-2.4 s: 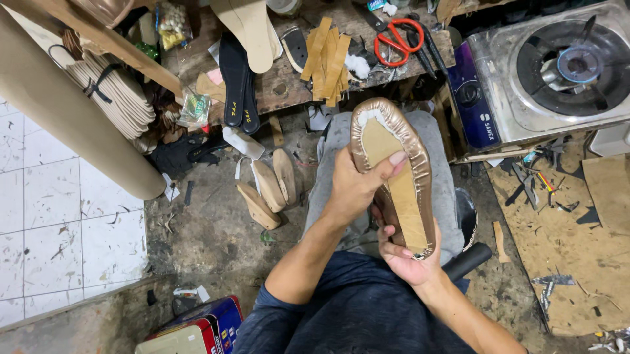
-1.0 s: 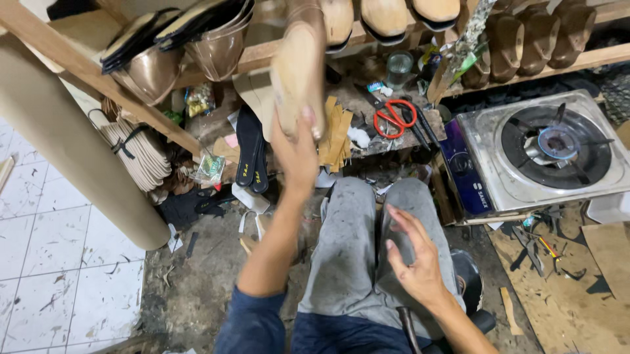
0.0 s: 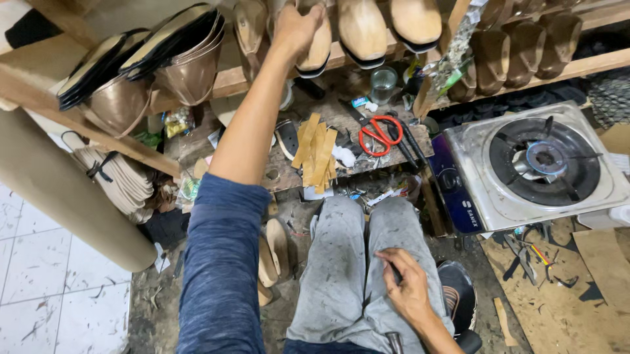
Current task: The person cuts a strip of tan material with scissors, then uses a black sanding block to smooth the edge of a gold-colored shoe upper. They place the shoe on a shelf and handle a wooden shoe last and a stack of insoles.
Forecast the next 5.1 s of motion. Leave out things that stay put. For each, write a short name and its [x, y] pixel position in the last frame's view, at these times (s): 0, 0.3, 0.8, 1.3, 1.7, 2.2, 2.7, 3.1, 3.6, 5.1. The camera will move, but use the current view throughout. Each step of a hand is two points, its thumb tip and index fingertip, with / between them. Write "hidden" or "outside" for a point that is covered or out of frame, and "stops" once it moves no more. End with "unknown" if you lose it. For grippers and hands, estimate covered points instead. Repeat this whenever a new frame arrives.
wooden shoe last: [313, 39] [313, 44] [339, 151] [357, 233] [356, 228] [356, 224] [368, 223] [366, 227] [358, 237] [354, 235]
single brown shoe upper with black lining: [457, 295] [457, 295] [457, 295] [457, 295] [457, 295] [457, 295] [457, 295] [457, 295] [457, 295] [497, 309]
left hand: [324, 4]/[303, 7] [327, 14]/[302, 14] [359, 163]/[340, 151] [390, 287]/[389, 262] [405, 247]/[412, 201] [406, 246]/[422, 197] [313, 228]/[310, 214] [308, 232]/[305, 217] [291, 247]/[279, 228] [281, 250]/[276, 230]
right hand: [387, 266]/[380, 255] [388, 269]/[379, 257] [387, 258]/[396, 230] [399, 236]/[405, 237] [401, 231]/[406, 224] [408, 223]/[410, 220] [416, 215]/[413, 218] [416, 218]/[416, 219] [449, 250]/[445, 248] [492, 323]/[491, 317]

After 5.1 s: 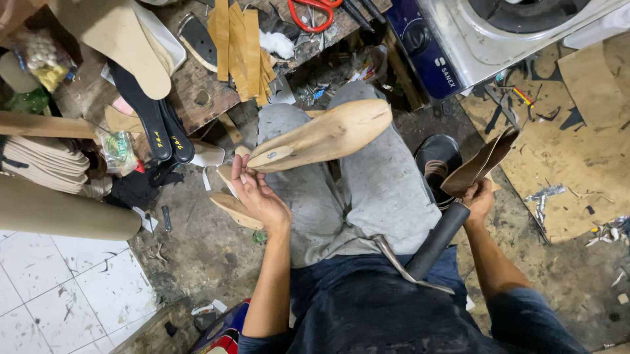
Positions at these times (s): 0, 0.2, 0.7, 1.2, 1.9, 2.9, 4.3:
wooden shoe last: [321, 137] [326, 129] [332, 115] [336, 108] [328, 108] [337, 105] [337, 105]
single brown shoe upper with black lining: [480, 163] [465, 159] [444, 156] [444, 156] [444, 156] hidden hidden
left hand: [245, 177]/[236, 158] [250, 172]/[240, 152] [235, 154]/[232, 138] [276, 129]/[276, 118] [299, 124]/[276, 106] [397, 96]/[390, 51] [277, 121]/[267, 107]
right hand: [476, 177]/[475, 172] [451, 173]/[455, 165] [442, 114]/[442, 100] [391, 77]/[392, 81] [385, 200]/[379, 187] [406, 64]/[406, 69] [391, 72]/[392, 77]

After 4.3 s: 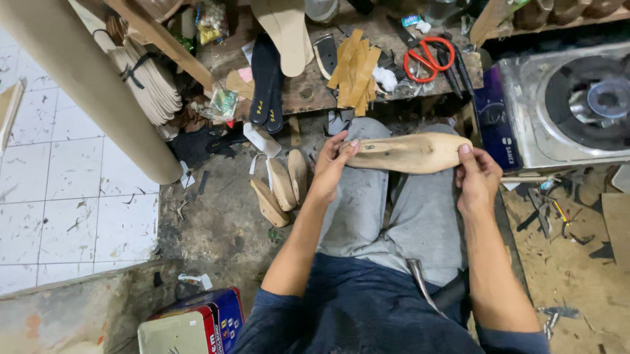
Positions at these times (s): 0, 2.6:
left hand: [353, 145]/[346, 132] outside
right hand: [464, 146]/[462, 151] [316, 45]/outside

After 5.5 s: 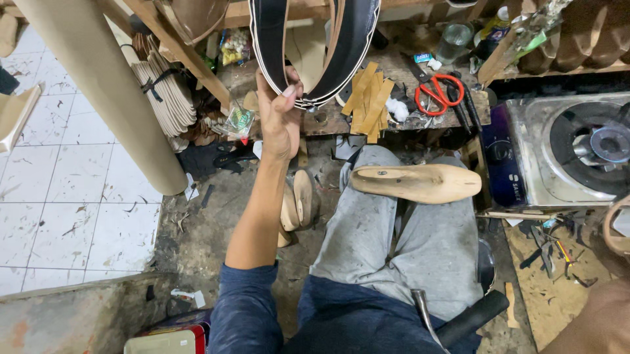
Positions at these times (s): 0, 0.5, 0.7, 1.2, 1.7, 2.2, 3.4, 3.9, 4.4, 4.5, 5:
wooden shoe last: [415, 183] [415, 183] [415, 183] [415, 183] [415, 183] [415, 183] [412, 176] [415, 189] [415, 189] [415, 189] [414, 197]
stack of gold shoe uppers with black lining: [313, 44] [340, 74] [359, 82] [407, 103] [445, 141] [478, 152] [318, 84] hidden hidden hidden hidden
single gold shoe upper with black lining: hidden [614, 220] [607, 205] [492, 172] [537, 175] hidden hidden hidden hidden hidden hidden
left hand: [292, 95]/[278, 63] [312, 124]/[300, 87] [325, 133]/[321, 94] [355, 150]/[359, 114] [434, 206]/[401, 149] [436, 218]/[419, 167] [304, 165]/[301, 141] unknown

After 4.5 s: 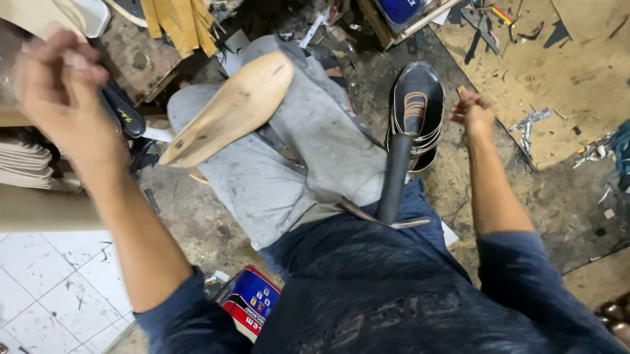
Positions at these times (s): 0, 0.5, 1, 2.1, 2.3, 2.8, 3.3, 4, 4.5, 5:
wooden shoe last: [228, 110] [236, 112] [138, 181] [321, 68] [333, 56] [327, 60] [311, 71] [270, 80] [251, 79] [268, 62]
left hand: [84, 60]/[82, 44] [220, 159]/[197, 108] [178, 175]/[157, 149] [290, 110]/[235, 77] [297, 106]/[242, 75] [297, 100]/[237, 70] [280, 103]/[220, 75] [251, 107]/[198, 79] [237, 112]/[184, 87] [188, 96]/[168, 74]
right hand: [466, 94]/[463, 88] [448, 149]/[446, 142] [468, 57]/[466, 52] outside outside outside outside outside outside outside

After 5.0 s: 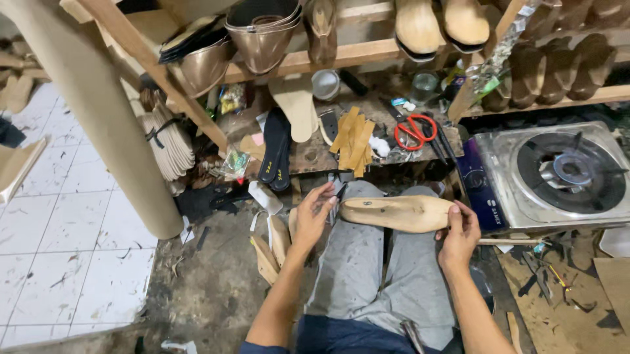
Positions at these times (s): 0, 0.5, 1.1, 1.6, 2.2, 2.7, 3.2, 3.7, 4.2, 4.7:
gold shoe with tan underside: [321, 32] [321, 32] [321, 32] [321, 32] [321, 32] [321, 32] [321, 32] [332, 57] [356, 95] [350, 101]
left hand: [334, 200]/[333, 183] [351, 204]/[355, 193] [345, 213]/[346, 198] [340, 216]/[341, 201] [342, 214]/[344, 201] [342, 215]/[344, 201] [323, 71]/[307, 51] [300, 65]/[316, 57] [316, 131]/[342, 120] [319, 140]/[343, 125]
right hand: [456, 207]/[454, 203] [456, 211]/[451, 208] [448, 215]/[445, 211] [441, 216]/[440, 211] [445, 216]/[444, 211] [446, 215]/[444, 211] stops

